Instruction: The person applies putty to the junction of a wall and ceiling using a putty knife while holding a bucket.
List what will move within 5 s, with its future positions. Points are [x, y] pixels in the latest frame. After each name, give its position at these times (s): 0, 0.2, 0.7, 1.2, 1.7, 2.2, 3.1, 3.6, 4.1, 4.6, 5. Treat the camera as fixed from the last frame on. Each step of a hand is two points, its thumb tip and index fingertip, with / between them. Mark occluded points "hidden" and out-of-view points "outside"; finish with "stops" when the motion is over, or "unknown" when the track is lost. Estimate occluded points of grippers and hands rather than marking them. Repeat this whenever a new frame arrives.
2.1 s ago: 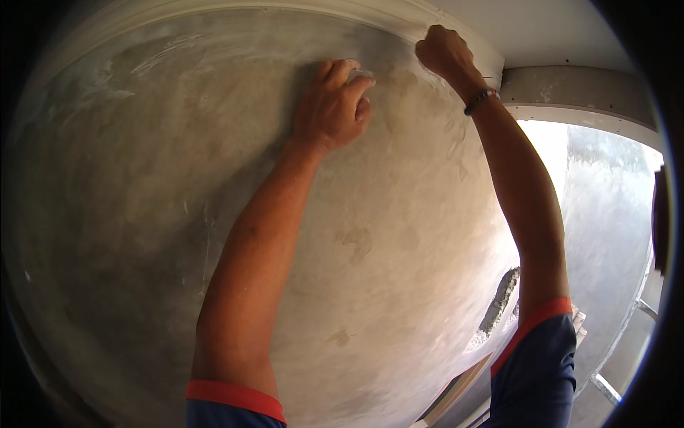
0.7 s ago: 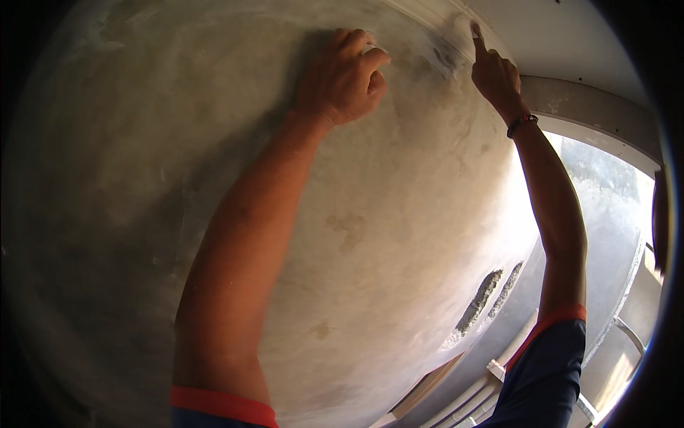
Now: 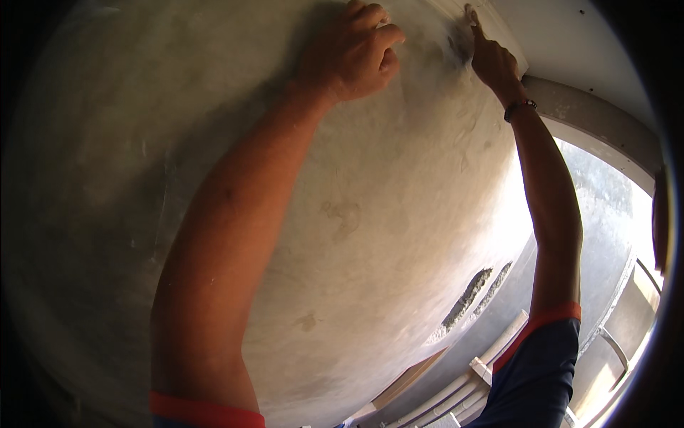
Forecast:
small metal nail: [510, 70] [510, 70] [510, 70] [510, 70] [510, 70] [510, 70] [497, 71] [503, 77] [470, 103] [445, 89] [451, 93]
left hand: [388, 47]/[394, 32] [387, 46]/[392, 31] [388, 49]/[390, 36] [391, 47]/[393, 32] [385, 48]/[389, 34] [381, 50]/[395, 39] [375, 49]/[390, 40] [381, 53]/[393, 41] [436, 101]/[431, 89] [410, 88]/[405, 83] [415, 91]/[410, 87]
right hand: [481, 51]/[473, 14] [485, 59]/[481, 25] [495, 65]/[489, 29] [496, 64]/[491, 31] [477, 64]/[472, 25] [483, 85]/[482, 60] [502, 70]/[508, 63] [514, 83]/[509, 76] [461, 94]/[448, 101] [497, 94]/[495, 97] [468, 83]/[471, 83]

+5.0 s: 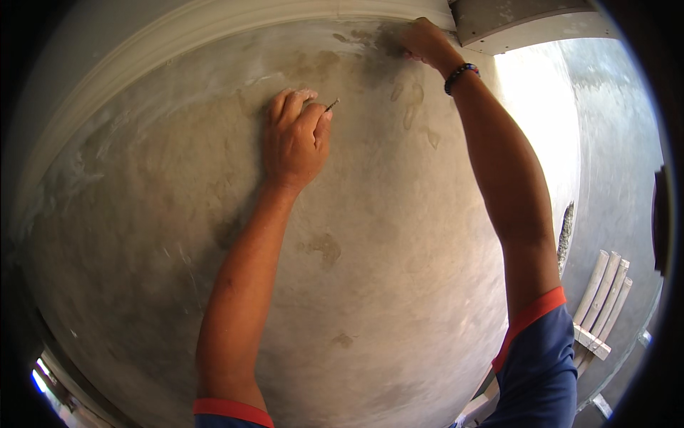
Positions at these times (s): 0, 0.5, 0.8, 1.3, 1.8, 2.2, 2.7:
small metal nail: [332, 105] [330, 104] [326, 100] [326, 96] [320, 95] [323, 93] [318, 96]
right hand: [414, 50]/[416, 48] [376, 29]/[373, 10] [410, 39]/[410, 42] [346, 5]/outside [321, 6]/outside outside outside

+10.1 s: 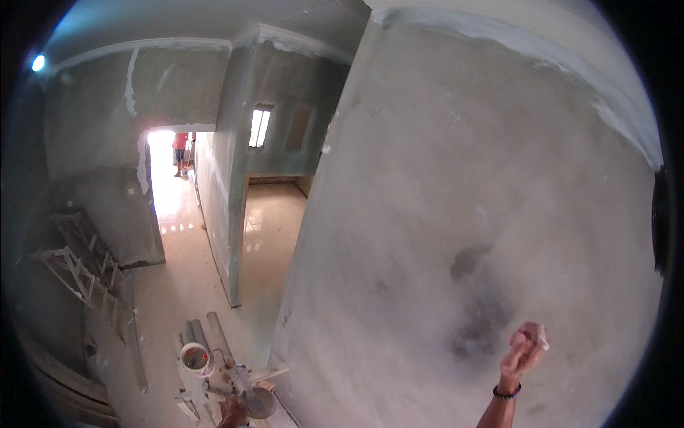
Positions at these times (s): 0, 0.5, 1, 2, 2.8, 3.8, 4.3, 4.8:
small white putty tub: [260, 402] [247, 379] [238, 378] [210, 375] [236, 364] [235, 370] [214, 363] [198, 359]
putty knife: [245, 383] [239, 362] [225, 363] [198, 365] [228, 353] [228, 361] [208, 349] [202, 342]
left hand: [240, 403]/[237, 401] [234, 382]/[231, 374] [222, 382]/[221, 375] [197, 380]/[194, 372] [223, 366]/[219, 359] [205, 355]/[201, 355] [214, 365]/[210, 359] [188, 358]/[191, 361]
right hand: [526, 336]/[524, 332] [516, 319]/[531, 307] [543, 302]/[551, 293] [482, 271]/[492, 266] [244, 360]/[247, 357] [239, 362]/[242, 360] [209, 349]/[212, 334] [211, 353]/[208, 344]

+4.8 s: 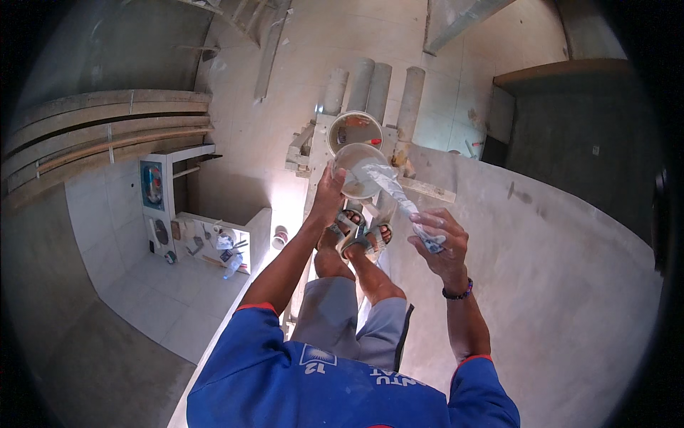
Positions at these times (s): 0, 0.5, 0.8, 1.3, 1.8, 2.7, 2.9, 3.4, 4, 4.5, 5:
small white putty tub: [360, 171] [329, 194] [343, 188] [358, 218] [374, 239] [383, 244] [370, 251] [333, 229] [313, 230] [309, 231] [306, 228]
putty knife: [403, 200] [383, 180] [379, 191] [387, 210] [382, 207] [390, 203] [369, 214] [299, 219] [281, 226] [275, 229] [273, 225]
left hand: [341, 170]/[343, 160] [316, 198]/[319, 193] [325, 190]/[329, 190] [352, 203]/[356, 184] [356, 239]/[374, 206] [384, 236]/[376, 204] [368, 233]/[363, 215] [316, 222]/[314, 212] [291, 226]/[294, 220] [285, 229]/[291, 224] [285, 223]/[291, 219]
right hand: [407, 238]/[417, 227] [392, 214]/[395, 205] [392, 220]/[397, 207] [398, 223]/[384, 182] [396, 212]/[361, 175] [389, 222]/[379, 202] [373, 232]/[364, 213] [358, 156]/[357, 157] [367, 145]/[368, 145] [364, 146]/[364, 142] [354, 147]/[355, 135]

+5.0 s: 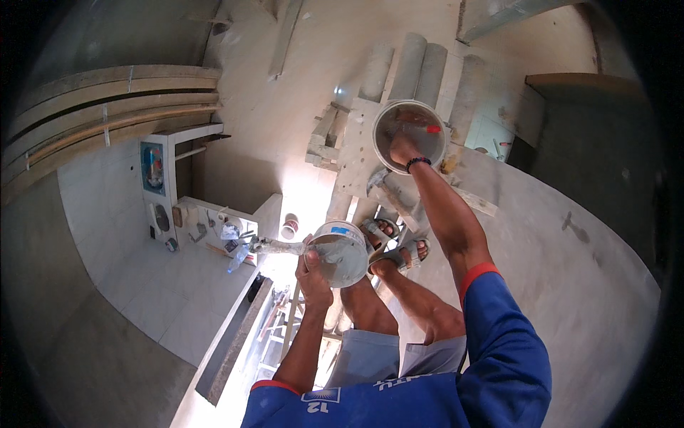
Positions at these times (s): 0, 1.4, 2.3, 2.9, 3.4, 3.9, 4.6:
small white putty tub: [337, 255] [436, 336] hidden hidden hidden hidden hidden
putty knife: [292, 248] [391, 275] hidden hidden hidden hidden hidden
small dark brush: [404, 125] [521, 419] outside hidden hidden hidden hidden
left hand: [310, 251]/[315, 238] [421, 321]/[422, 289] unknown
right hand: [392, 141]/[393, 126] [496, 366]/[492, 362] outside unknown

